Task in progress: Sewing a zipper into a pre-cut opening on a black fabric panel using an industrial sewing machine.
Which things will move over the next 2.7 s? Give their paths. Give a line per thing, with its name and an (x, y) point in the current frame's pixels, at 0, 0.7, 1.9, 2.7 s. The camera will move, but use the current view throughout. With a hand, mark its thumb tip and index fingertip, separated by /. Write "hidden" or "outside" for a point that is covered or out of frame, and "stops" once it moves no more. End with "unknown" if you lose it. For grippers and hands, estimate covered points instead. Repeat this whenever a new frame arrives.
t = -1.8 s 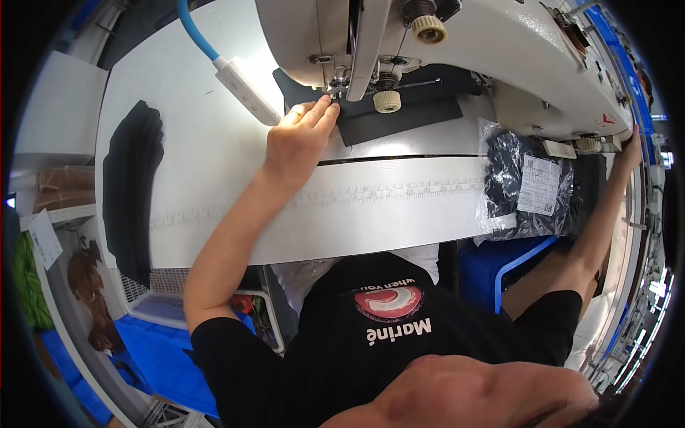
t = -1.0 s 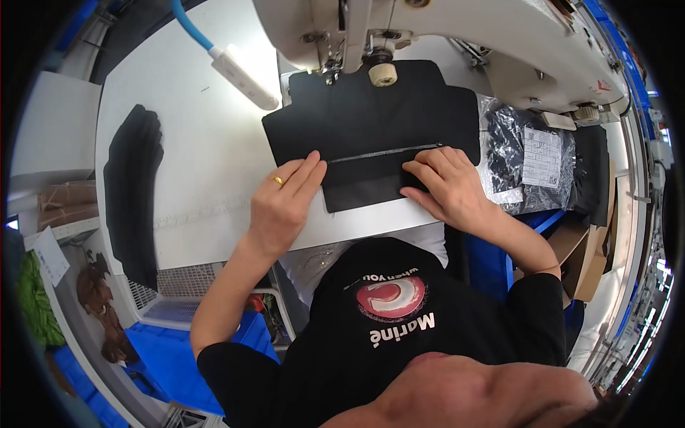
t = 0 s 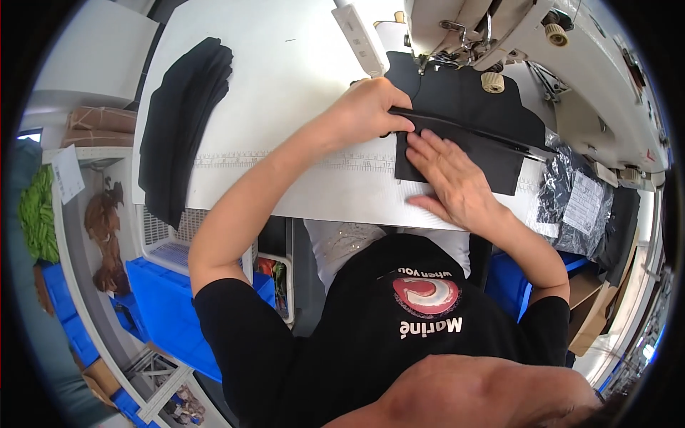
black fabric panel with zipper: (462, 123) (464, 118) (466, 86) (465, 90)
left hand: (408, 131)/(400, 122) (396, 135)/(412, 128) (404, 96)/(411, 84) (405, 91)/(412, 80)
right hand: (414, 204)/(411, 158) (506, 101)/(504, 94) unknown

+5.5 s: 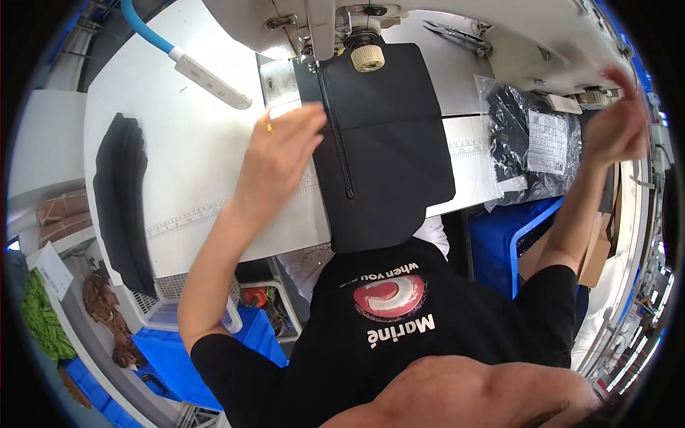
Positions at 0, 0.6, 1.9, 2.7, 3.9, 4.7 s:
black fabric panel with zipper: (380, 150) (382, 152) (379, 125) (378, 152) (376, 137) (370, 106)
left hand: (315, 148)/(326, 126) (334, 122)/(323, 87) (368, 173)/(343, 177) (345, 234)/(357, 199) (320, 130)/(315, 109) (325, 125)/(324, 96)

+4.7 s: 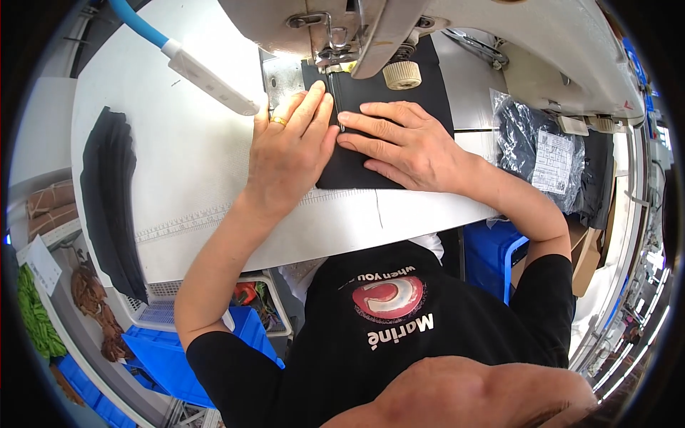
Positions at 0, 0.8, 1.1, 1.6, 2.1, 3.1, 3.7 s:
black fabric panel with zipper: (380, 112) (369, 91) (362, 85) (365, 84) (368, 85) (368, 85) (362, 82)
left hand: (329, 130)/(330, 99) (327, 118)/(328, 92) (320, 100)/(324, 81) (323, 97)/(328, 79) (323, 103)/(325, 83) (324, 99)/(323, 83) (309, 99)/(315, 82)
right hand: (373, 163)/(347, 138) (357, 115)/(350, 96) (352, 105)/(351, 90) (358, 104)/(352, 87) unknown

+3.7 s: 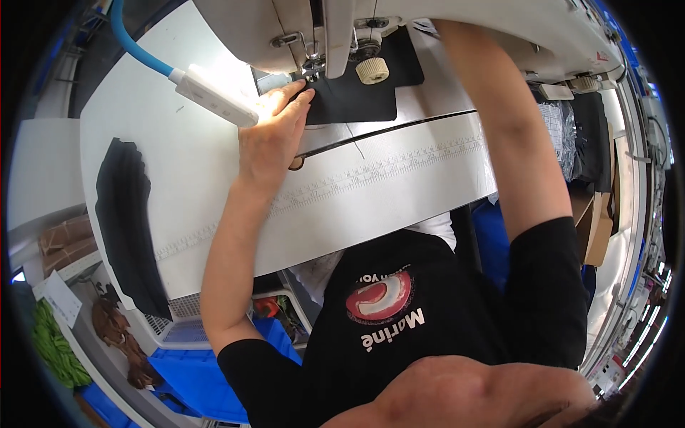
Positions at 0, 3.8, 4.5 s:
black fabric panel with zipper: (351, 86) (387, 110) (384, 111)
left hand: (306, 107)/(309, 91) (329, 120)/(320, 90) (330, 122)/(323, 93)

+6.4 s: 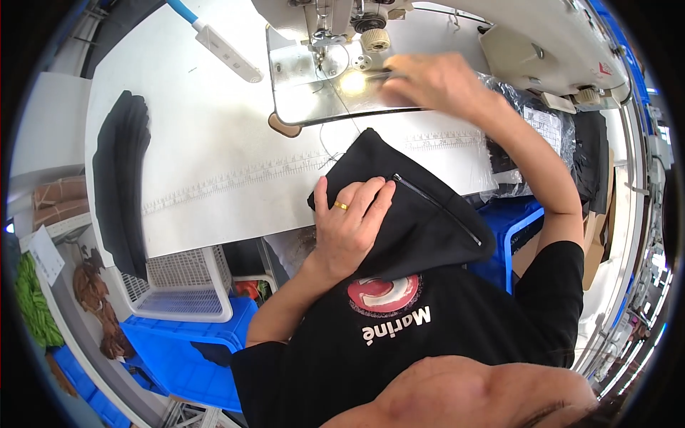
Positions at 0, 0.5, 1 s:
metal thread snips: (380, 74) (372, 112) (423, 34)
left hand: (380, 202)/(390, 182) (385, 191)/(393, 178) (390, 181)/(392, 156)
right hand: (389, 102)/(389, 86) (389, 117)/(377, 97) (420, 45)/(421, 22)

